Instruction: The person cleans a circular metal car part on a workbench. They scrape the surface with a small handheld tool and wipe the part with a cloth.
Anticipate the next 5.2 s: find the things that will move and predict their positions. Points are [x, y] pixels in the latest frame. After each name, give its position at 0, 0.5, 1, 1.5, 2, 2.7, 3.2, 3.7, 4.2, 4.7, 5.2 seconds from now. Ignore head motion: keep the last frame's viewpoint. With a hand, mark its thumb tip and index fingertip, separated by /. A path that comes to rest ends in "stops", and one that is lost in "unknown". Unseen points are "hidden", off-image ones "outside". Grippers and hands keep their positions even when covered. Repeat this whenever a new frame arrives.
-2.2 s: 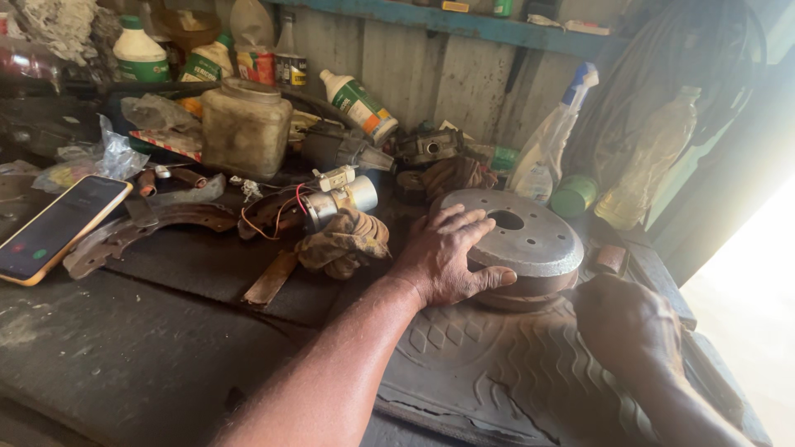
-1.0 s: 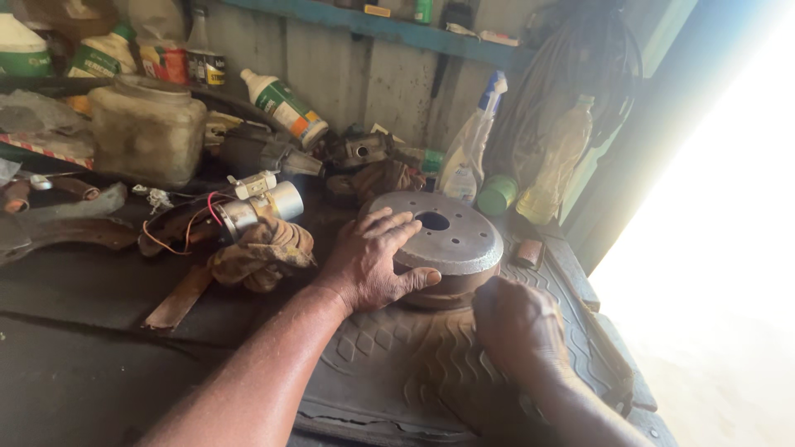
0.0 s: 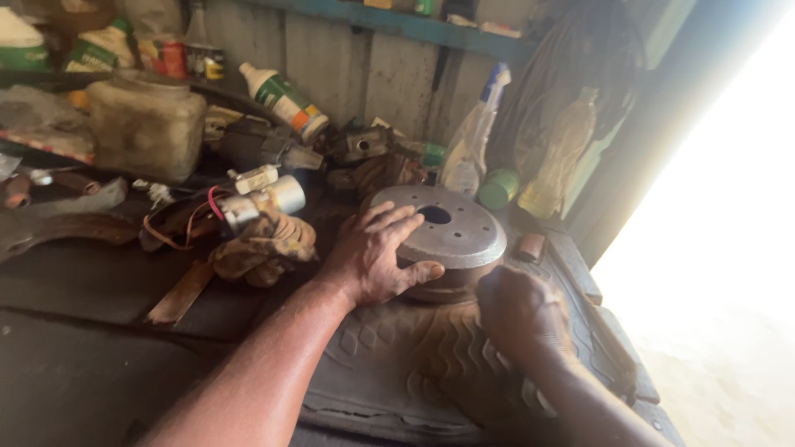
round metal brake drum: [439, 242] [441, 242] [444, 242] [438, 246] [414, 249] stops
thin metal scraper blade: hidden hidden hidden [519, 268] [505, 273] [474, 286] [473, 285] [474, 286] [474, 288] stops
left hand: [441, 274]/[417, 215] [444, 273]/[419, 212] [444, 278]/[423, 218] [455, 285]/[438, 222] [456, 284]/[429, 230] [435, 283]/[418, 228] stops
right hand: [488, 282]/[492, 297] [473, 289]/[474, 292] [538, 271]/[543, 279] [532, 274]/[531, 262] [521, 271]/[516, 268] [487, 286]/[490, 287] [489, 284]/[490, 285] [487, 280]/[489, 285] [484, 280]/[487, 284] [477, 285]/[483, 289] [482, 285]/[484, 290]

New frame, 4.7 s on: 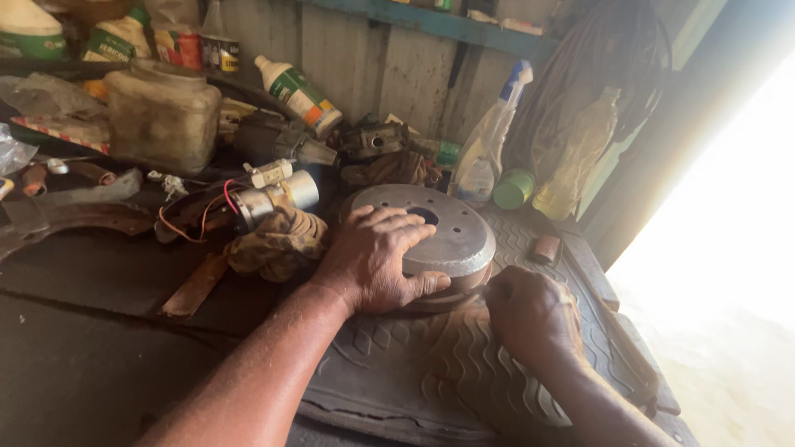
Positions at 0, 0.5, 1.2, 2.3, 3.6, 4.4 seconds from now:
right hand: [486, 283]/[492, 287] [492, 283]/[493, 288] [515, 268]/[514, 263] [489, 306]/[482, 302] [492, 282]/[491, 291] [487, 285]/[482, 298]

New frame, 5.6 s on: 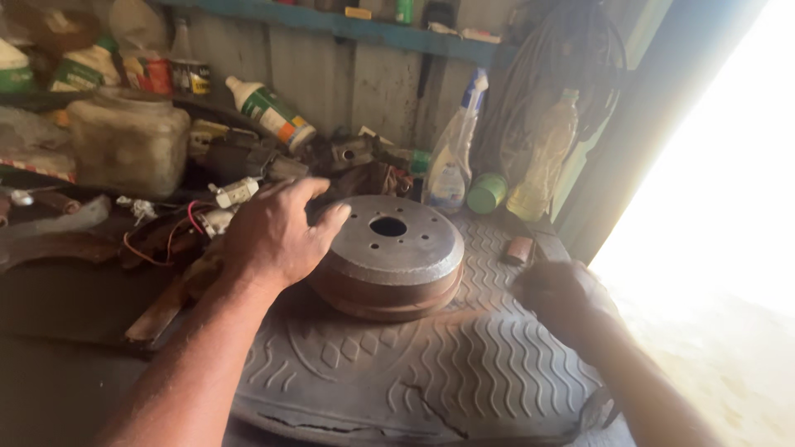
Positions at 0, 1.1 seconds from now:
dirty tan cloth rag: [209, 272] [442, 296]
left hand: [346, 208]/[322, 182] [421, 235]/[400, 210]
right hand: [524, 294]/[525, 291] [506, 257]/[505, 228]

